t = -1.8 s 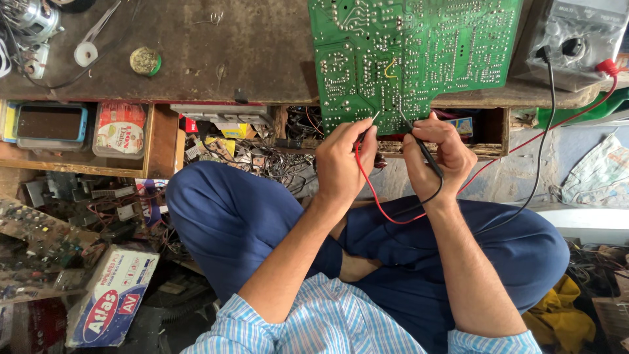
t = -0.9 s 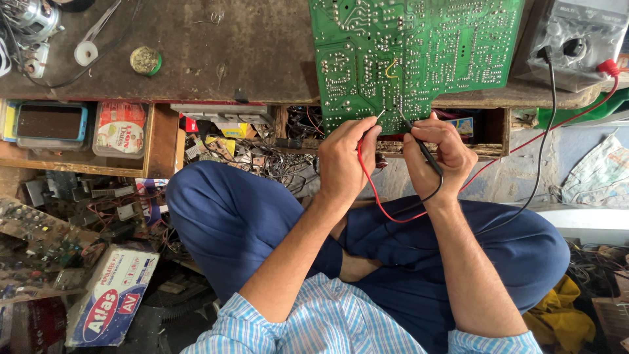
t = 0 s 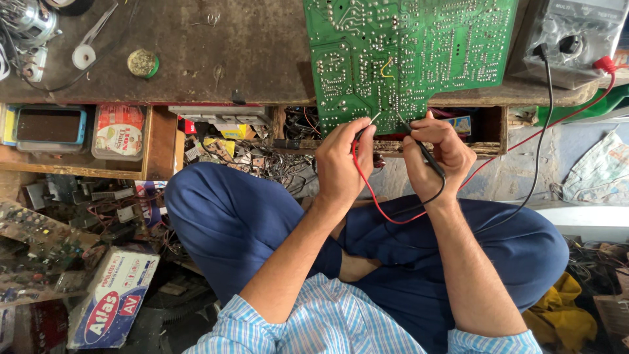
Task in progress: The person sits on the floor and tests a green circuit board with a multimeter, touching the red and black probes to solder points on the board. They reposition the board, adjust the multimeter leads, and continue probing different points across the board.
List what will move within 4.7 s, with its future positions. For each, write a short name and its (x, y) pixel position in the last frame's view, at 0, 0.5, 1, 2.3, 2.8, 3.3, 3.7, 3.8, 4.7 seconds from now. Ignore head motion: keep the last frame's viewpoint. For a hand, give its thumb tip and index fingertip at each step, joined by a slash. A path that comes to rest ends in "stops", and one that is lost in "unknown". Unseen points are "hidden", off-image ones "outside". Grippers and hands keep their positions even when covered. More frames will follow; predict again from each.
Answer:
red multimeter probe with lead: (358, 140) (377, 139) (391, 131) (406, 106) (416, 93) (405, 102) (397, 111) (394, 112) (406, 154)
black multimeter probe with lead: (423, 148) (442, 145) (460, 140) (473, 133) (481, 123) (463, 120) (451, 127) (447, 128) (459, 163)
left hand: (372, 127)/(368, 120) (394, 122)/(392, 114) (410, 115)/(409, 106) (433, 94)/(433, 78) (441, 79)/(441, 64) (429, 79)/(431, 64) (417, 85)/(420, 72) (413, 87)/(417, 74) (430, 148)/(442, 134)
right hand: (410, 137)/(418, 136) (428, 131)/(436, 132) (447, 126)/(457, 125) (464, 116)/(475, 114) (472, 102)/(484, 102) (452, 101)/(464, 93) (439, 108)/(447, 98) (435, 108)/(443, 98) (436, 146)/(441, 131)

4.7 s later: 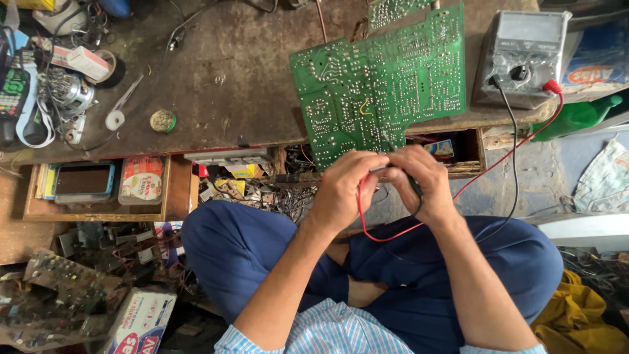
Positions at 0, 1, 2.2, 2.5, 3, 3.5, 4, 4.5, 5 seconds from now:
large green circuit board: (380, 92) (380, 92) (380, 92) (380, 92) (380, 92) (380, 92) (380, 92) (355, 109) (359, 110)
red multimeter probe with lead: (365, 178) (490, 130) stops
black multimeter probe with lead: (412, 183) (464, 120) stops
left hand: (379, 171)/(383, 158) (317, 227)/(321, 215) (318, 219)/(325, 215) (318, 219)/(325, 214) (318, 220)/(325, 213) (318, 220)/(324, 218) (324, 224)/(329, 221) stops
right hand: (387, 170)/(388, 156) (516, 263)/(527, 250) (234, 326)/(213, 279) (226, 336)/(198, 300) (317, 219)/(313, 197) (399, 151)/(442, 117) (378, 170)/(430, 114) (396, 159)/(423, 133) (403, 151)/(422, 127)

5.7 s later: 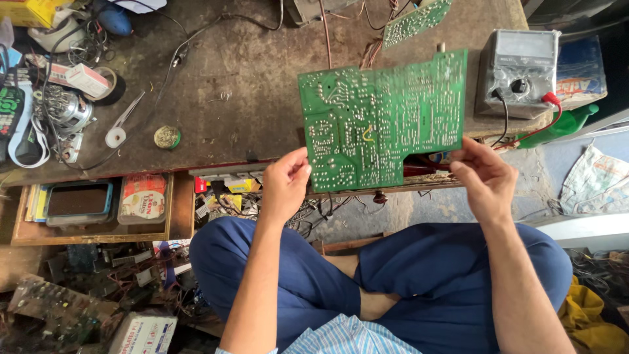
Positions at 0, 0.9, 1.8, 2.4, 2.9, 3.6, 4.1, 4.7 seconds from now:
large green circuit board: (381, 122) (384, 133) (386, 141) (383, 142) (379, 141) stops
left hand: (309, 167)/(313, 149) (317, 175)/(322, 156) (328, 188)/(334, 169) (322, 192)/(327, 173) (315, 192)/(320, 172) stops
right hand: (455, 164)/(461, 138) (451, 174)/(453, 150) (448, 181)/(453, 155) (446, 182)/(453, 153) stops

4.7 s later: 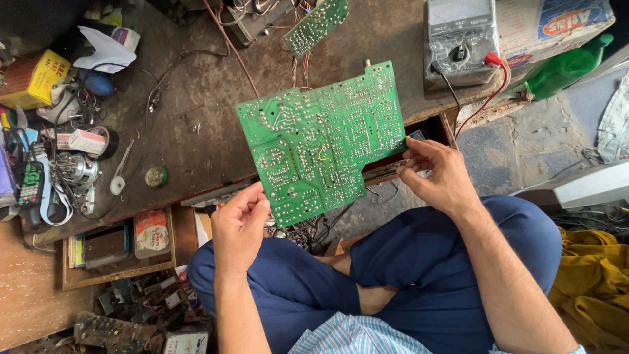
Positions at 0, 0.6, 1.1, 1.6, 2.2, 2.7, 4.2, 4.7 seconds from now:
left hand: (266, 200)/(268, 182) (265, 200)/(267, 182) (265, 201)/(268, 184) (264, 202)/(267, 184) (264, 203)/(266, 184) (264, 203)/(266, 183) (259, 201)/(262, 183) (255, 205)/(255, 186)

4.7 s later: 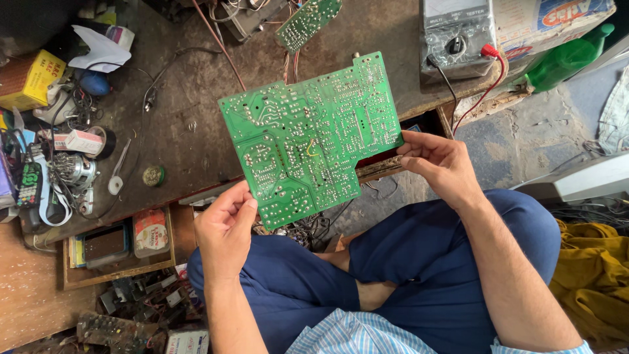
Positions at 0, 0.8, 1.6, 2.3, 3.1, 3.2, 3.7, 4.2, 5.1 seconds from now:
left hand: (253, 200)/(254, 181) (244, 203)/(242, 184) (246, 202)/(246, 183) (246, 203)/(247, 185) (241, 205)/(242, 186) (242, 205)/(242, 185) (243, 208)/(241, 187) (242, 212)/(239, 189) (242, 212)/(237, 192)
right hand: (406, 160)/(401, 133) (407, 149)/(404, 137) (411, 147)/(396, 143) (410, 147)/(395, 145) (402, 148)/(391, 142) (401, 148)/(389, 142) (399, 148)/(388, 144) (391, 146)/(386, 147) (397, 148)/(388, 143)

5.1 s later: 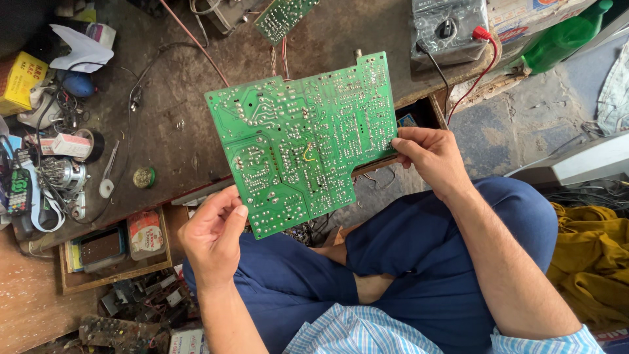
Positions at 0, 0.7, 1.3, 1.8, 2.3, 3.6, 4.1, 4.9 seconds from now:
large green circuit board: (304, 139) (308, 135) (313, 134) (314, 130) (310, 130) (302, 126) stops
red multimeter probe with lead: (476, 83) (476, 83) (476, 83) (476, 83) (476, 83) (476, 83) (500, 136) (612, 232)
black multimeter probe with lead: (446, 83) (446, 83) (446, 83) (446, 83) (446, 83) (446, 83) (480, 106) (606, 195)
left hand: (244, 208)/(238, 187) (246, 201)/(244, 183) (251, 196)/(250, 179) (254, 194)/(252, 176) (252, 196)/(249, 178) (232, 194)/(227, 182) (332, 174)/(333, 153) (348, 153)/(354, 139)
right hand: (397, 140)/(388, 135) (409, 138)/(395, 130) (412, 141)/(397, 128) (417, 142)/(413, 116) (412, 148)/(402, 117) (397, 99)/(409, 101) (467, 179)/(486, 180) outside

